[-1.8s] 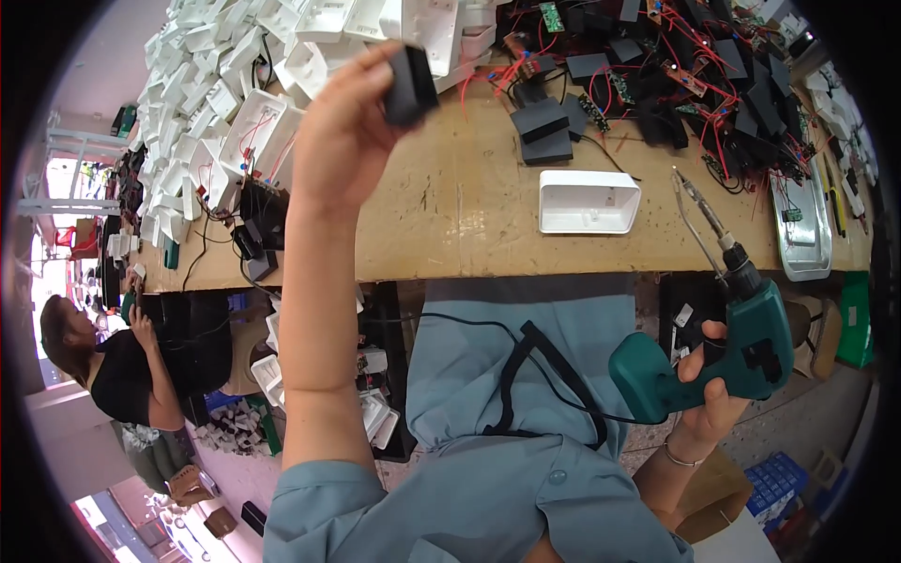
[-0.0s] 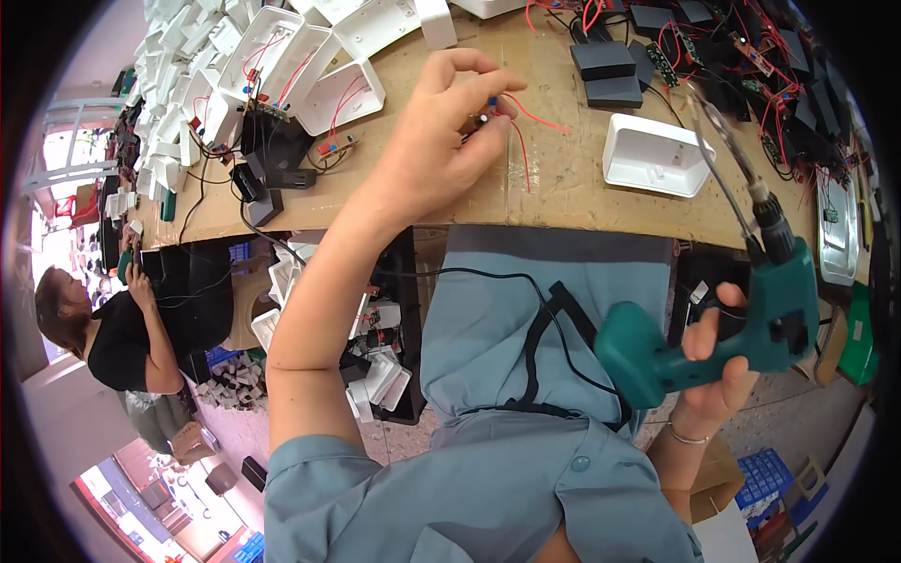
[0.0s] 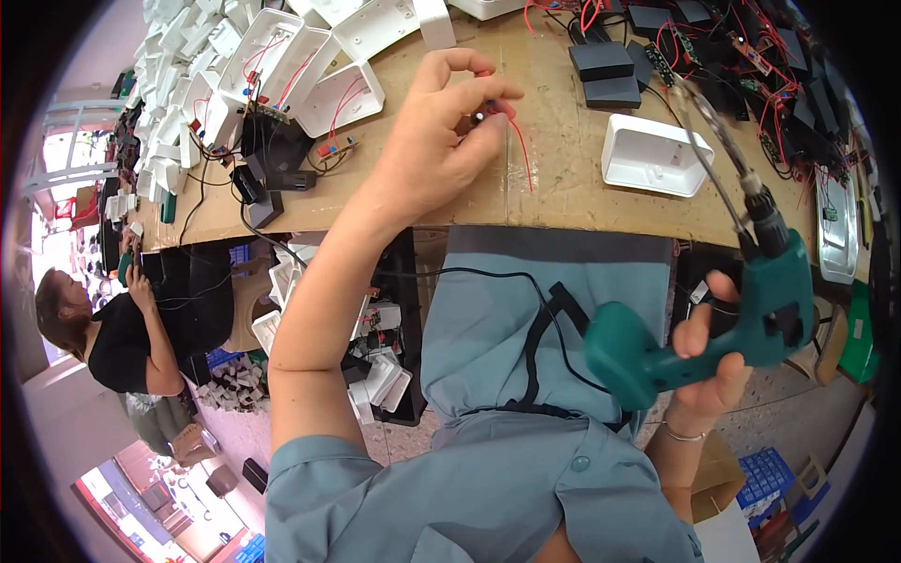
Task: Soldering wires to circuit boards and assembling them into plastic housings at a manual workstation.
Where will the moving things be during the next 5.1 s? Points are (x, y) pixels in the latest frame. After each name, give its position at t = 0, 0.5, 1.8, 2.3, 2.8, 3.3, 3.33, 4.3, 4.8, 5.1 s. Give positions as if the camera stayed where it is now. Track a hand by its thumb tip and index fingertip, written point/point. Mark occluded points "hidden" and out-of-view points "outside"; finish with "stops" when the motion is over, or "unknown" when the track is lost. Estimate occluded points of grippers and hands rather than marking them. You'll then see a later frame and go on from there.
green soldering gun: (753, 321) (620, 219) (753, 275) (737, 248) (830, 332) (823, 224) stops
black battery box with wired circuit board: (487, 113) (465, 125) (467, 187) (483, 191) (488, 192) (487, 194) (486, 195) (505, 195) stops
white plastic housing: (656, 155) (656, 155) (656, 155) (656, 155) (656, 155) (656, 155) (656, 155) (656, 155) (672, 156) (674, 157)
left hand: (502, 124)/(508, 102) (509, 136)/(505, 122) (607, 175)/(620, 168) (627, 197)/(641, 190) (636, 202)/(642, 194) (636, 199)/(645, 196) (636, 198)/(645, 195) (642, 212)/(653, 207) (643, 176)/(646, 173) (646, 167)/(646, 164)
right hand: (732, 363)/(738, 269) (634, 265)/(604, 155) (747, 298)/(739, 217) (727, 278)/(712, 199) (821, 333)/(848, 268) (792, 210)/(820, 189) (789, 218)/(817, 197) (701, 235)/(697, 223) (780, 271)/(808, 264) (782, 211)/(807, 194)

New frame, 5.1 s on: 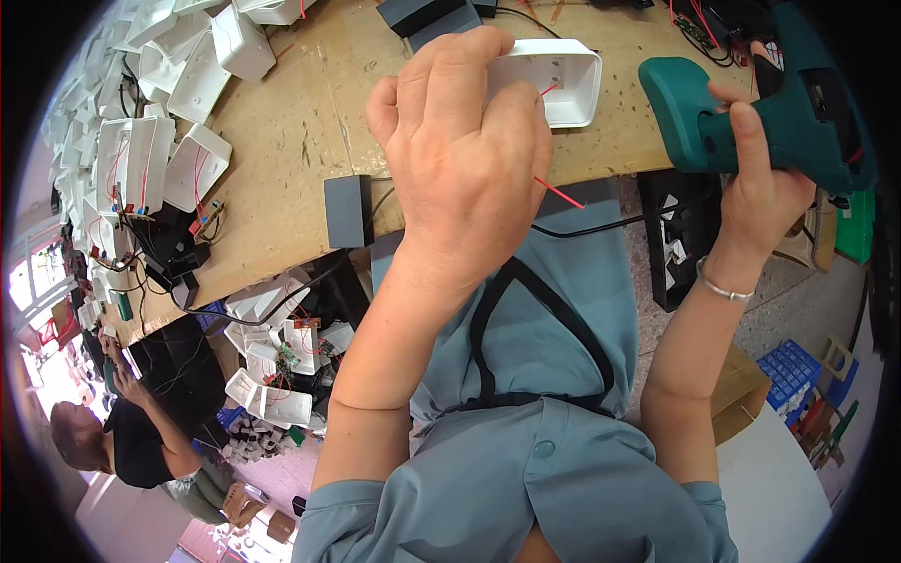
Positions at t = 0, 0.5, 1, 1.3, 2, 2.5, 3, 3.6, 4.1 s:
green soldering gun: (791, 120) (754, 347) (683, 325) (681, 309) (689, 296) stops
left hand: (519, 107)/(514, 104) (529, 99)/(531, 93) (555, 70)/(542, 62) (557, 68)/(547, 63) (550, 59)/(541, 60) stops
right hand: (731, 107)/(758, 79) (696, 361)/(752, 290) (621, 355)/(657, 287) (614, 339)/(644, 285) (619, 341)/(653, 286) (619, 342)/(655, 286) (618, 345)/(665, 270) (618, 340)/(633, 319) (620, 344)/(660, 285)

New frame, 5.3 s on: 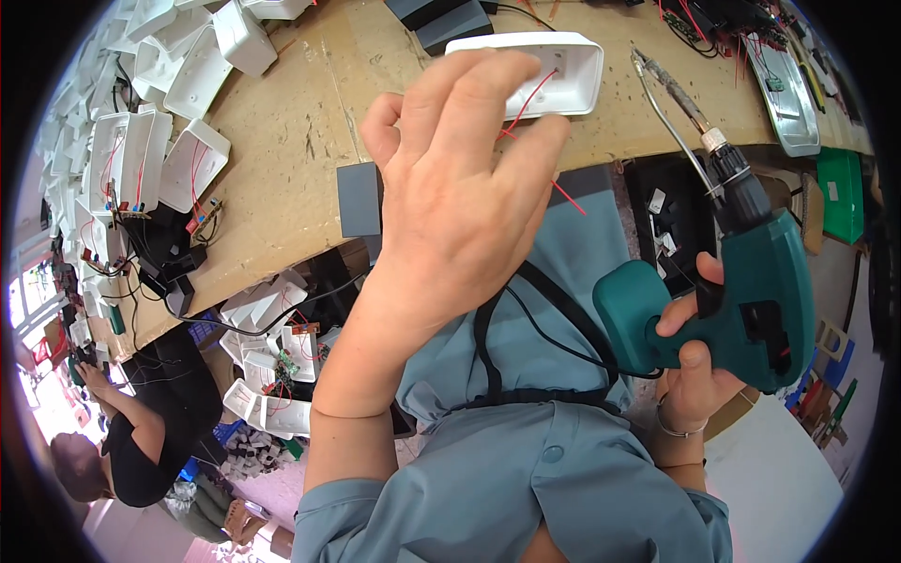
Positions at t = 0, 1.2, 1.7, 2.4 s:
green soldering gun: (753, 310) (792, 115) stops
left hand: (523, 162)/(538, 129) (550, 144)/(569, 121) (567, 152)/(569, 136) (556, 146)/(554, 132)
right hand: (694, 342)/(740, 255) (728, 161)/(766, 135) (608, 153)/(633, 124) (643, 159)/(646, 150)

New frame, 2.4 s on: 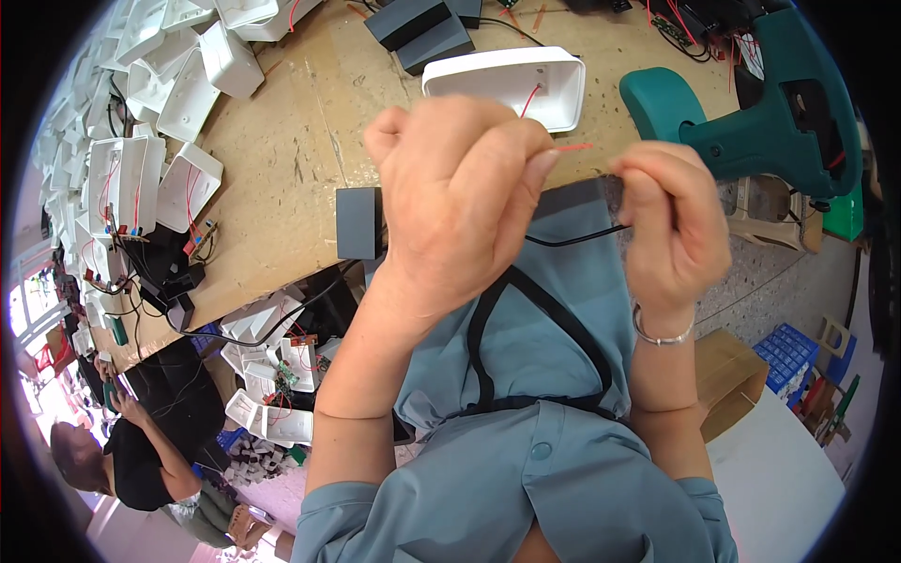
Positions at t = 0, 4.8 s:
green soldering gun: (786, 129) (716, 310)
white plastic housing: (507, 86) (541, 87)
left hand: (538, 165)/(534, 153) (532, 83)/(517, 85)
right hand: (627, 177)/(630, 167) (646, 337)/(695, 264)

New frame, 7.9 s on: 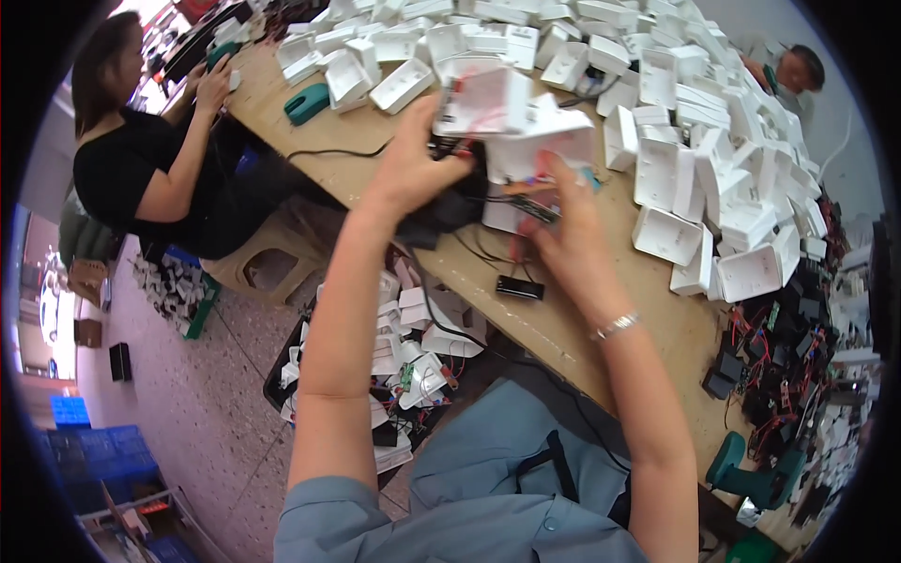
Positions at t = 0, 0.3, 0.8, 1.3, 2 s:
white plastic housing: (483, 99) (465, 83) (458, 77) (517, 100) hidden
empty white plastic housing: (667, 236) (667, 236) (667, 236) (667, 236) (668, 346)
white housing with red wires: (549, 144) (533, 127) (539, 120) stops
white housing with red wires: (544, 180) (519, 168) (537, 167) stops
white housing with red wires: (512, 211) (506, 199) (532, 206) stops
left hand: (458, 162)/(439, 105) (447, 144)/(419, 83) (450, 112)/(423, 66) (598, 177)/(597, 145) (663, 324)/(672, 310)
right hand: (532, 225)/(542, 156) (533, 223)/(539, 147) (612, 334)/(643, 270) (634, 420)/(674, 377) (675, 460)/(705, 435)

